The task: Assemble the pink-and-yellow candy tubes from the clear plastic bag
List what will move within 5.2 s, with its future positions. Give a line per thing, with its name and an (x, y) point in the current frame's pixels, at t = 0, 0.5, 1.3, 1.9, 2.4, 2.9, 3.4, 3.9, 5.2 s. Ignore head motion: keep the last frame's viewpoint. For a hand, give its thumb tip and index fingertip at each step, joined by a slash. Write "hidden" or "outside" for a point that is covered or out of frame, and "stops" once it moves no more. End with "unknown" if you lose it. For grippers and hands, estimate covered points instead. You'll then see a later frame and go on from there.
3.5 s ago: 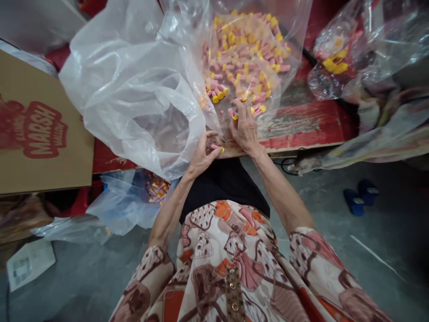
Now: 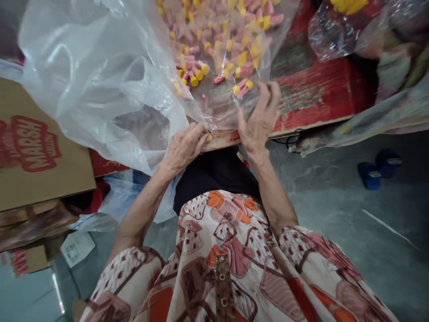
clear plastic bag of candies: (221, 36) outside (210, 9) (219, 19) (224, 23) (221, 34) (220, 20) stops
pink candy with yellow cap: hidden hidden hidden hidden hidden hidden (187, 135) hidden (169, 127)
left hand: (206, 134)/(205, 136) (203, 130)/(203, 131) (206, 133)/(207, 132) (210, 132)/(211, 127) (136, 170)/(143, 165) (162, 127)/(161, 117) (180, 133)/(185, 130) (211, 138)/(221, 129) (163, 115)/(159, 114)
right hand: (239, 107)/(253, 86) (240, 86)/(238, 88) (220, 72)/(225, 55) (236, 97)/(234, 94) (231, 97)/(235, 93) (208, 108)/(215, 109) (182, 136)/(193, 128) (223, 121)/(226, 113) (213, 97)/(219, 100)

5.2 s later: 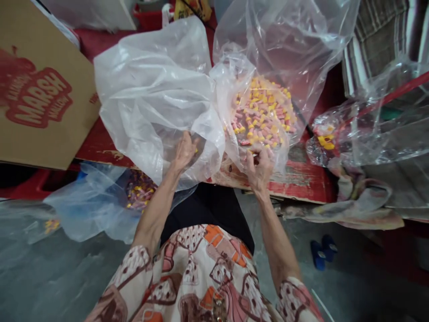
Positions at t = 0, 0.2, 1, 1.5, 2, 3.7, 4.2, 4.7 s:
pink candy with yellow cap: (195, 150) (195, 156) (196, 184) hidden hidden hidden hidden hidden
pink candy with yellow cap: (254, 155) (240, 161) (227, 167) (221, 170) hidden hidden hidden hidden
left hand: (196, 140)/(194, 138) (197, 140)/(194, 139) (209, 169)/(206, 165) (220, 170)/(217, 170) (226, 173)/(224, 173) (229, 175)/(233, 178) (224, 172)/(228, 172) (229, 169)/(227, 168)
right hand: (248, 151)/(247, 153) (240, 160)/(239, 162) (233, 162)/(229, 171) (253, 154)/(246, 156) unknown

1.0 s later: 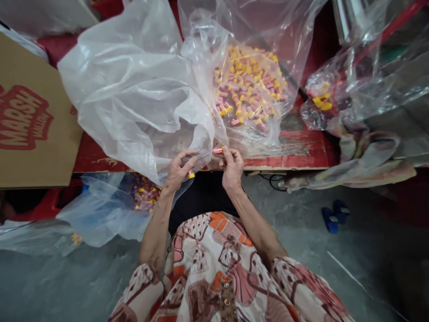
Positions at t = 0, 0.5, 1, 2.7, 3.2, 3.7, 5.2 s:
pink candy with yellow cap: hidden hidden hidden hidden (246, 153) (246, 153) (244, 162)
left hand: (200, 157)/(198, 154) (214, 156)/(210, 157) (220, 158)/(218, 158) (224, 160)/(228, 161) (218, 157)/(222, 157) (221, 153)/(220, 153) (222, 158)/(224, 157)
right hand: (222, 144)/(222, 155) (244, 132)/(238, 137) unknown

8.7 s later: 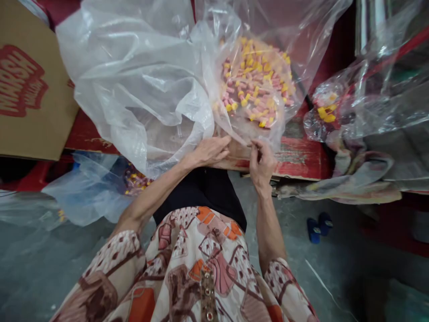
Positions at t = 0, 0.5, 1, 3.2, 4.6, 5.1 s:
pink candy with yellow cap: hidden hidden hidden hidden (211, 152) (199, 151)
left hand: (227, 153)/(228, 152) (217, 152)/(217, 151) (220, 155)/(224, 153) (223, 153)/(225, 151) (191, 149)/(192, 146) (219, 159)/(222, 160)
right hand: (253, 147)/(247, 143) (233, 105)/(228, 107) (237, 126)/(239, 126) (248, 114)/(245, 117) (210, 154)/(214, 151) (253, 141)/(249, 139)

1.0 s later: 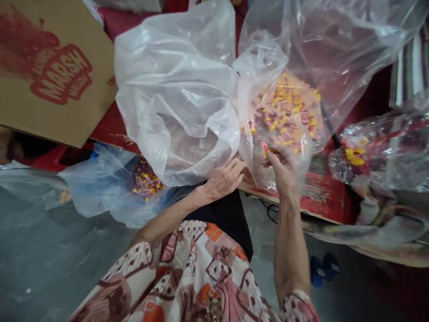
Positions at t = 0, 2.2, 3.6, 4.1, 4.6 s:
pink candy with yellow cap: hidden hidden (231, 170) (219, 166) (208, 163)
left hand: (238, 175)/(243, 174) (242, 174)/(244, 172) (213, 164)/(213, 160) (237, 178)/(239, 179) (207, 154)/(209, 151)
right hand: (265, 152)/(265, 151) (273, 141)/(269, 142) (230, 172)/(233, 170) (276, 169)/(270, 165) (278, 125)/(271, 127)

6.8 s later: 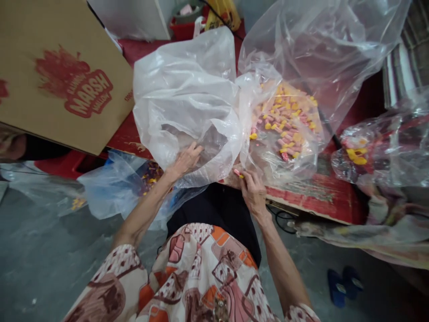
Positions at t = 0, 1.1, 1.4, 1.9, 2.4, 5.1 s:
left hand: (197, 155)/(202, 149) (234, 172)/(235, 170) (237, 177)/(238, 178) (242, 175)/(240, 174) (226, 179)/(226, 176) (237, 184)/(235, 187)

